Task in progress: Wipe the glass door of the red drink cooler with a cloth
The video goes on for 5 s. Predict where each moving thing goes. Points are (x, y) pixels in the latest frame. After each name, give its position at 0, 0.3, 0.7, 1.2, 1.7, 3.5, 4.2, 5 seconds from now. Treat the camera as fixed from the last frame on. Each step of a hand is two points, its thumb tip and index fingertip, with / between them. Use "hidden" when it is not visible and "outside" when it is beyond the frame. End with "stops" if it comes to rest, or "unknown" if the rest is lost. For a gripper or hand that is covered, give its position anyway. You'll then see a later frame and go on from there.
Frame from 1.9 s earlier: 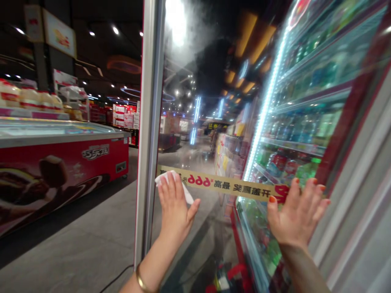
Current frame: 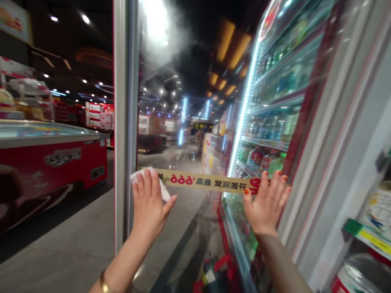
white cloth: (150, 183) (169, 233) (188, 197) (269, 186) (267, 205) hidden (269, 234) (234, 219)
left hand: (179, 201)/(160, 178) (188, 249)/(183, 222) (211, 229)/(192, 187) (169, 201)/(164, 183) (173, 200)/(167, 183) stops
right hand: (245, 190)/(265, 174) (243, 190)/(264, 174) (246, 194)/(264, 178) (237, 187)/(267, 177) (232, 211)/(261, 206) unknown

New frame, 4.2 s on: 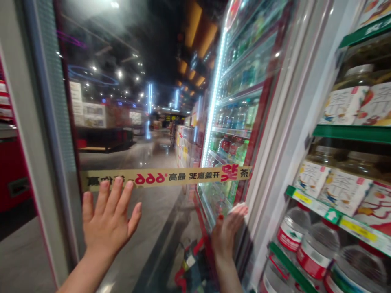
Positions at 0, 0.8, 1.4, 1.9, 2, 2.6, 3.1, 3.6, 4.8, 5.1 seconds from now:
white cloth: (237, 212) (208, 206) (228, 206) (229, 226) (228, 227) (230, 165) (244, 155) (224, 122) (247, 130) (189, 178)
left hand: (137, 203)/(128, 185) (139, 205)/(126, 186) (140, 208)/(126, 188) (139, 202)/(128, 184) (140, 200)/(129, 182) (135, 200)/(130, 180) (134, 200)/(130, 180) (138, 204)/(126, 186) (131, 173)/(112, 144) (130, 173)/(110, 145)
right hand: (209, 218)/(230, 206) (187, 220)/(199, 199) (202, 219)/(220, 203) (209, 233)/(230, 224) (208, 236)/(229, 226) (208, 179)/(227, 158) (217, 170)/(238, 148) (190, 145)/(210, 119) (216, 151)/(234, 125) (182, 198)/(185, 169)

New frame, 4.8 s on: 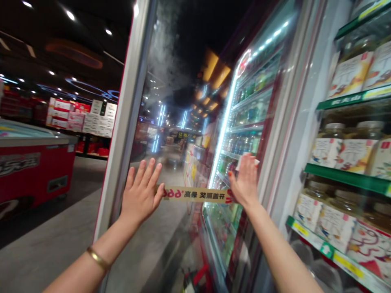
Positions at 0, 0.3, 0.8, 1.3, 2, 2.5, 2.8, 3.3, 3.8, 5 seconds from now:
white cloth: (247, 164) (201, 195) (214, 209) (233, 202) (210, 209) (197, 234) (237, 232) (227, 228) (202, 223) (246, 218)
left hand: (163, 185)/(160, 166) (163, 186)/(159, 166) (147, 219)/(148, 199) (149, 222)/(149, 205) (147, 222)/(148, 205) stops
right hand: (224, 176)/(237, 159) (194, 211)/(199, 187) (199, 222)/(210, 203) (211, 212)/(228, 197) (190, 223)/(205, 204) (182, 246)/(195, 223) (211, 241)/(222, 224) (202, 239)/(220, 225) (184, 239)/(199, 217) (223, 222)/(230, 206)

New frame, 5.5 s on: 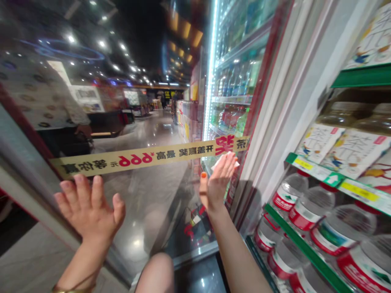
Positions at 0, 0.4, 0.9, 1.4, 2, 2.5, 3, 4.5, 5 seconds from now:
white cloth: (225, 164) (233, 157) (213, 159) (188, 166) (157, 175) (178, 184) (186, 200) hidden (202, 142)

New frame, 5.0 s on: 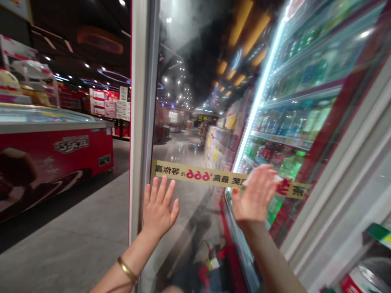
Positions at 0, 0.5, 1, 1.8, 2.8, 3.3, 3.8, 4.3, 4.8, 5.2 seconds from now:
white cloth: (263, 178) (241, 118) (229, 108) (252, 42) (305, 169) (326, 156) (284, 156) (187, 154) (246, 128) (355, 111)
left hand: (176, 197)/(174, 182) (173, 196)/(173, 181) (179, 199)/(174, 184) (182, 204)/(179, 189) (178, 207)/(178, 192) (179, 207)/(179, 192) (181, 206)/(179, 191) (177, 208)/(178, 193) (180, 199)/(179, 182) (188, 171)/(182, 149)
right hand: (229, 197)/(248, 179) (206, 151)/(221, 123) (198, 140)/(207, 112) (203, 87)/(215, 52) (258, 175)/(294, 163) (291, 156)/(331, 142) (245, 170)/(274, 150) (176, 181)/(183, 145) (218, 150)/(248, 118) (289, 111)/(332, 91)

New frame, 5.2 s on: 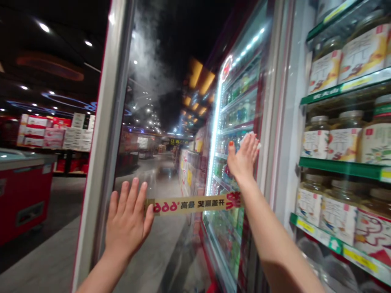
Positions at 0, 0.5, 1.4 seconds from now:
white cloth: (251, 144) (249, 135) (161, 129)
right hand: (222, 145)/(240, 132) (223, 137)/(242, 126) (142, 151)/(157, 123)

